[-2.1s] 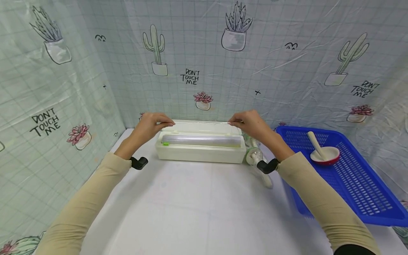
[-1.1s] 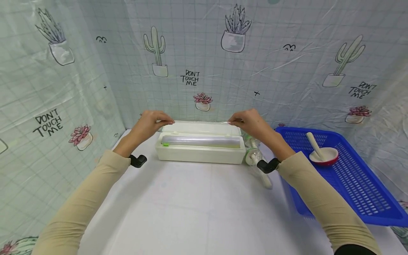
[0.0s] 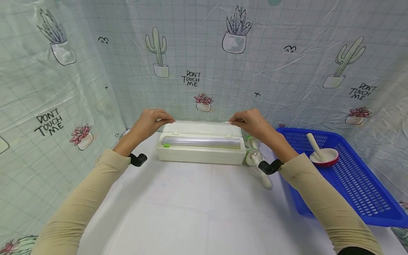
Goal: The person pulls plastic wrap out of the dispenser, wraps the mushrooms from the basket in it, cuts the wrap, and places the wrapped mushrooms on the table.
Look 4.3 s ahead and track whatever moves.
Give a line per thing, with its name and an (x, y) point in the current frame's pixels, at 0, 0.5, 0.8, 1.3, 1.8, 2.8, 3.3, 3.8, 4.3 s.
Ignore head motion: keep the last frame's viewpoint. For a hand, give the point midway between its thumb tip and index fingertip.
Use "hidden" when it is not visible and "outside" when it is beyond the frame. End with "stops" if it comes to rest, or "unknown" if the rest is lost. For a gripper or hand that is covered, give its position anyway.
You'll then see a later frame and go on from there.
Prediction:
left hand: (171, 122) (170, 121) (170, 121) (170, 120) (170, 119) (170, 116) stops

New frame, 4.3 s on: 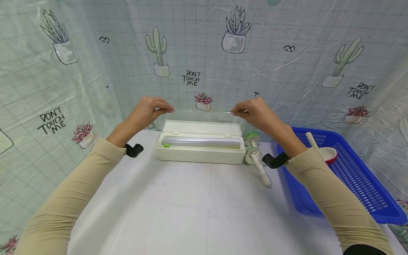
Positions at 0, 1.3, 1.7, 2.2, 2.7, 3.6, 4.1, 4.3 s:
clear plastic wrap: (202, 125) (203, 123) (202, 123) (203, 124) (207, 151) (203, 174) stops
left hand: (170, 111) (170, 108) (169, 107) (172, 111) (180, 167) (174, 179) (155, 153) (167, 171)
right hand: (232, 115) (234, 111) (234, 112) (236, 115) (244, 154) (232, 193) stops

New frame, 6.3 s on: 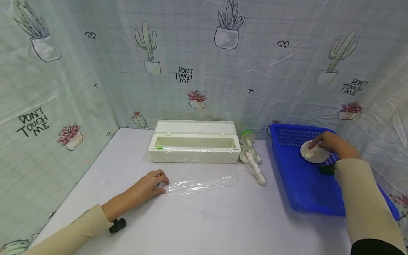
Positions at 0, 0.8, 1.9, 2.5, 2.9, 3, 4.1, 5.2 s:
red-capped toy mushroom: hidden (311, 158) (296, 133) (242, 145) (216, 153) (215, 153) (191, 166) (194, 170)
clear plastic wrap: (199, 176) (199, 176) (201, 173) (199, 169) (195, 158) (195, 158) (181, 173) (178, 173)
left hand: (165, 190) (165, 190) (172, 187) (170, 175) (180, 167) (182, 166) (163, 183) (161, 177)

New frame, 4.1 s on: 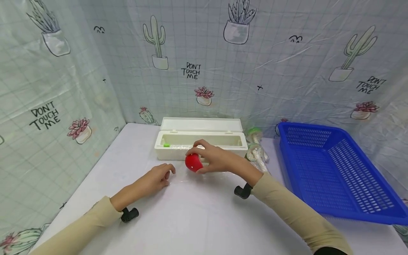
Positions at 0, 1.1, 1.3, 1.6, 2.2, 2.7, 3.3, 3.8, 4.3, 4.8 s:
red-capped toy mushroom: (198, 163) (200, 168) (200, 168) (201, 168) (204, 167) (204, 165) (202, 156) (202, 148) (200, 138) (198, 137)
clear plastic wrap: (187, 169) (185, 170) (184, 170) (187, 171) (210, 173) (211, 172) (208, 160) (205, 153) (202, 143) (201, 142)
left hand: (169, 179) (167, 173) (167, 172) (183, 176) (198, 172) (197, 169) (197, 157) (196, 144) (194, 133) (194, 130)
right hand: (191, 166) (194, 169) (194, 169) (194, 168) (197, 164) (197, 161) (206, 160) (213, 150) (213, 145) (208, 131)

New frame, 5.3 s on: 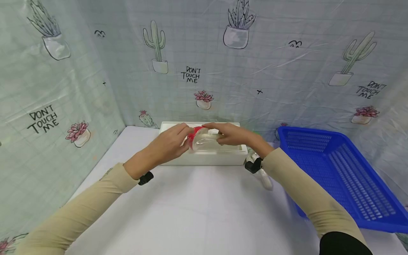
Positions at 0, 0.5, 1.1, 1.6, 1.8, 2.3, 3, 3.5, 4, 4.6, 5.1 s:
red-capped toy mushroom: (201, 139) (203, 134) (201, 124) (201, 122) (201, 119) (200, 119) (200, 116) (199, 119) (200, 127) (199, 134) (197, 132)
clear plastic wrap: (204, 145) (205, 142) (204, 135) (204, 133) (204, 130) (204, 130) (204, 128) (202, 131) (203, 136) (202, 140) (201, 140)
left hand: (188, 134) (196, 131) (193, 120) (193, 117) (194, 114) (194, 115) (193, 113) (193, 115) (194, 122) (190, 132) (189, 128)
right hand: (209, 133) (211, 130) (213, 126) (215, 122) (216, 121) (216, 122) (216, 121) (215, 123) (215, 125) (212, 132) (207, 137)

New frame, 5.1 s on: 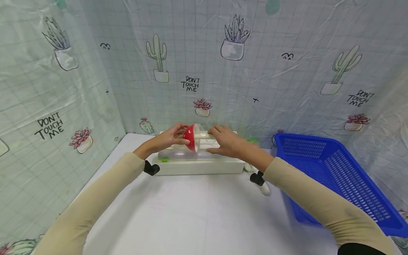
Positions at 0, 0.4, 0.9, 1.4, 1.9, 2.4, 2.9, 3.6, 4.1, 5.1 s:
red-capped toy mushroom: (196, 138) (196, 138) (196, 141) (194, 136) (193, 140) (195, 140) (193, 133) (193, 126) (193, 117) (194, 118)
clear plastic wrap: (200, 146) (200, 146) (200, 147) (201, 140) (202, 143) (202, 146) (201, 142) (200, 135) (201, 127) (202, 126)
left hand: (189, 134) (188, 135) (186, 136) (190, 135) (189, 140) (188, 136) (187, 127) (186, 120) (188, 110) (188, 112)
right hand: (206, 142) (203, 143) (201, 146) (211, 135) (217, 141) (215, 137) (212, 133) (212, 128) (212, 123) (213, 121)

